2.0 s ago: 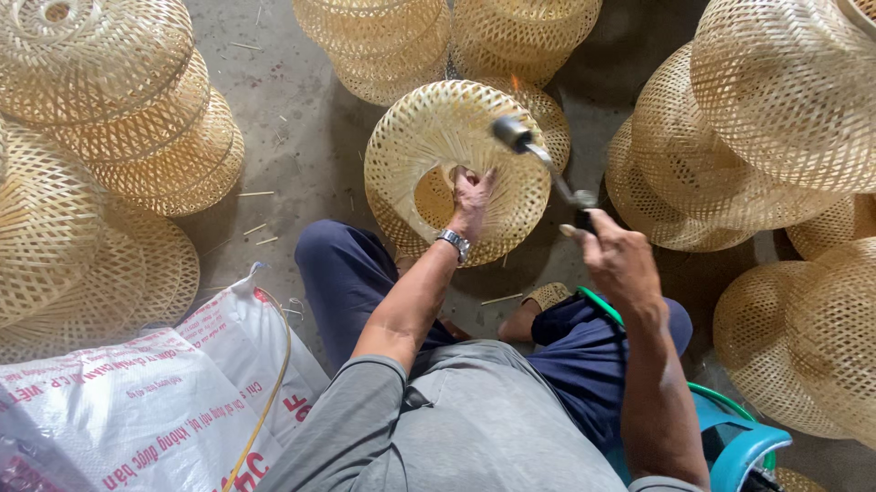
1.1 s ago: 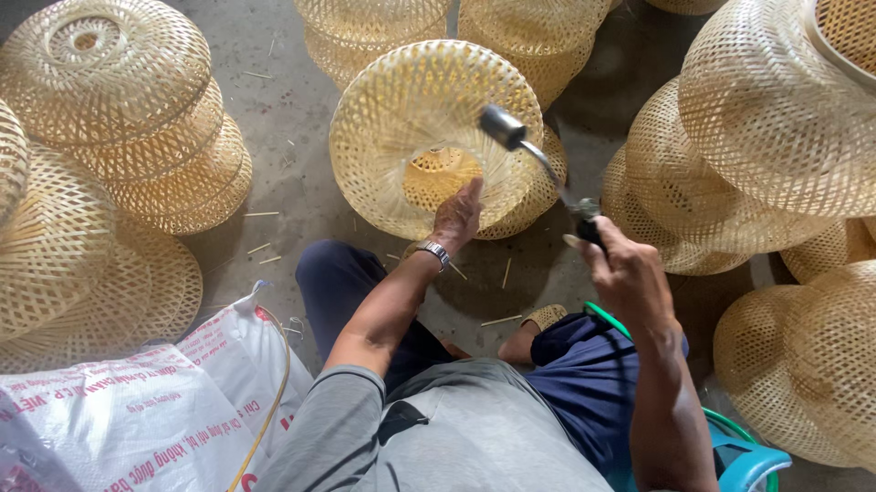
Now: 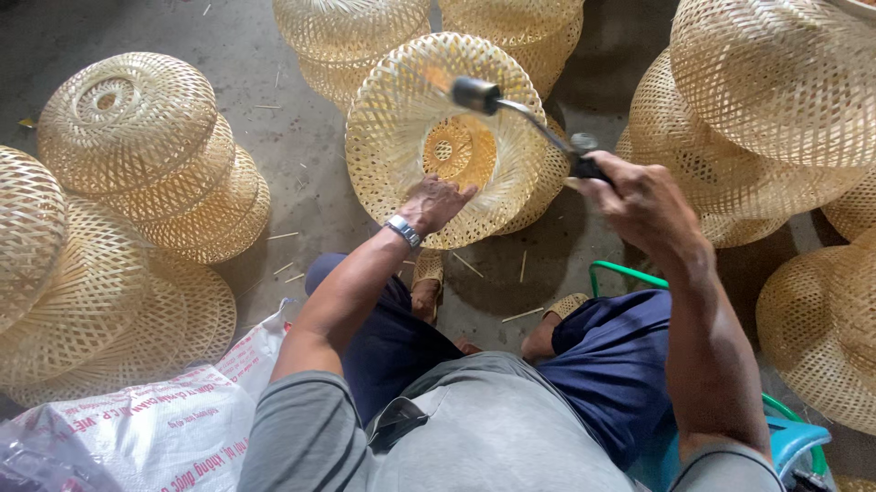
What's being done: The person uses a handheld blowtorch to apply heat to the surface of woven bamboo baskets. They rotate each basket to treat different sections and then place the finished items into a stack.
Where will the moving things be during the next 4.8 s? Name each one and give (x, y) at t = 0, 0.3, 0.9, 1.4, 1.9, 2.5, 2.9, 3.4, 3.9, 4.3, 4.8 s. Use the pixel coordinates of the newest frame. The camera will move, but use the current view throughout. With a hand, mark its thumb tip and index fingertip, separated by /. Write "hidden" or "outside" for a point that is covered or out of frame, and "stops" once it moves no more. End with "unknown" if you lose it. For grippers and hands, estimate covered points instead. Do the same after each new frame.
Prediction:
round woven bamboo basket: (445, 141) (432, 162) (439, 189) (426, 174) (426, 166) (402, 147) (382, 136) (358, 122) (348, 112) (341, 100) (350, 81)
handheld blowtorch with green hose: (550, 135) (648, 160) (661, 169) (673, 154) (683, 134) (663, 147) (642, 173) (639, 190) (614, 180) (597, 200) (587, 212)
left hand: (469, 194)/(449, 208) (421, 191)/(445, 152) (366, 158)/(402, 151) (356, 169)/(387, 155) (359, 175)/(390, 156) (352, 181)/(384, 160) (346, 181)/(378, 157) (328, 171)/(362, 143) (306, 183)/(329, 146) (288, 153)/(312, 117) (296, 124)/(304, 90)
right hand: (589, 181)/(586, 167) (686, 209)/(673, 197) (708, 216)/(690, 214) (720, 204)/(700, 208) (729, 180)/(715, 192) (715, 197)/(698, 201) (694, 216)/(678, 207) (688, 237)/(668, 226) (652, 235)/(645, 219) (638, 251)/(626, 240) (630, 258)/(615, 244)

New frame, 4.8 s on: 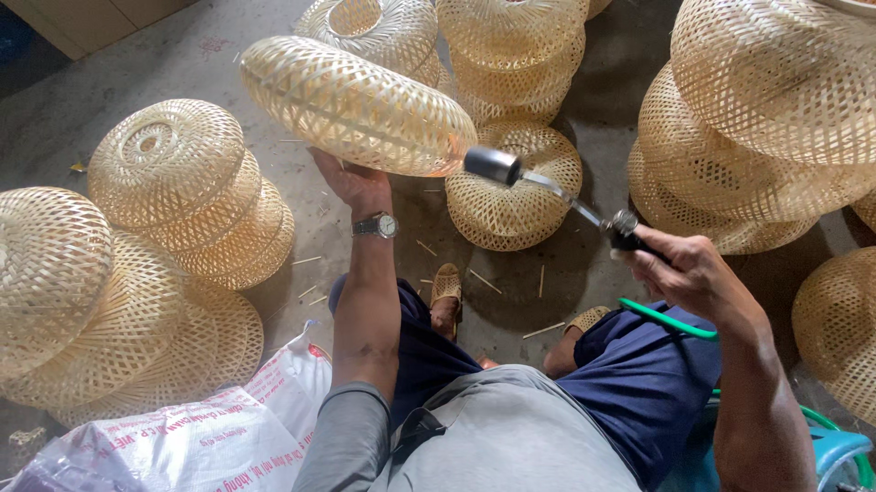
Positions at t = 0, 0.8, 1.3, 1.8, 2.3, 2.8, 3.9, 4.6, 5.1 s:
round woven bamboo basket: (359, 107) (360, 103) (352, 103) (376, 104) (428, 155) (440, 187) (411, 164) (374, 143) hidden
handheld blowtorch with green hose: (587, 213) (577, 196) (582, 184) (630, 145) (692, 143) (731, 139) (706, 151) (642, 217) (601, 158)
left hand: (310, 148)/(318, 118) (340, 143)/(323, 128) (367, 144)/(326, 128) (388, 154)/(343, 116) (391, 172)/(381, 130) (360, 176)/(386, 158) (362, 187)/(392, 169) (337, 201)/(363, 173) unknown
right hand: (633, 257)/(617, 244) (622, 243)/(609, 235) (629, 230)/(617, 216) (677, 198)/(662, 185) (754, 185)/(738, 186) (796, 179)/(773, 184) (768, 186)/(748, 192) (700, 248)/(685, 240) (648, 191)/(634, 188)

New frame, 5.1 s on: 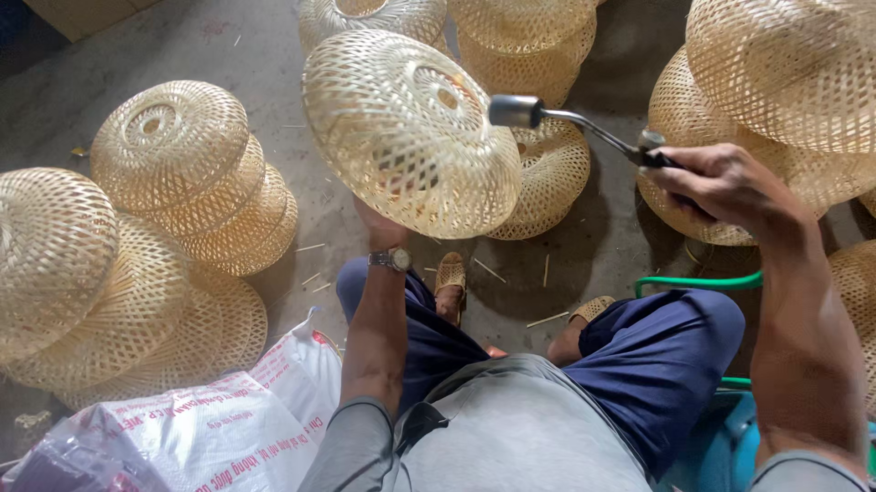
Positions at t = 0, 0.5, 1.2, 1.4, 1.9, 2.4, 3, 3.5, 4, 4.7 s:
round woven bamboo basket: hidden hidden hidden hidden hidden hidden (424, 137) (372, 81) (420, 112) (365, 86)
handheld blowtorch with green hose: (615, 141) (633, 140) (620, 210) (638, 153) (603, 114) (625, 187) (667, 62) (643, 167) (622, 98) (619, 192)
right hand: (661, 175)/(647, 172) (682, 176)/(666, 167) (667, 236)/(651, 241) (678, 184)/(663, 184) (660, 146)/(644, 152) (665, 215)/(652, 223) (718, 99)/(700, 95) (690, 195)/(672, 196) (687, 136)/(671, 140) (668, 216)/(657, 223)

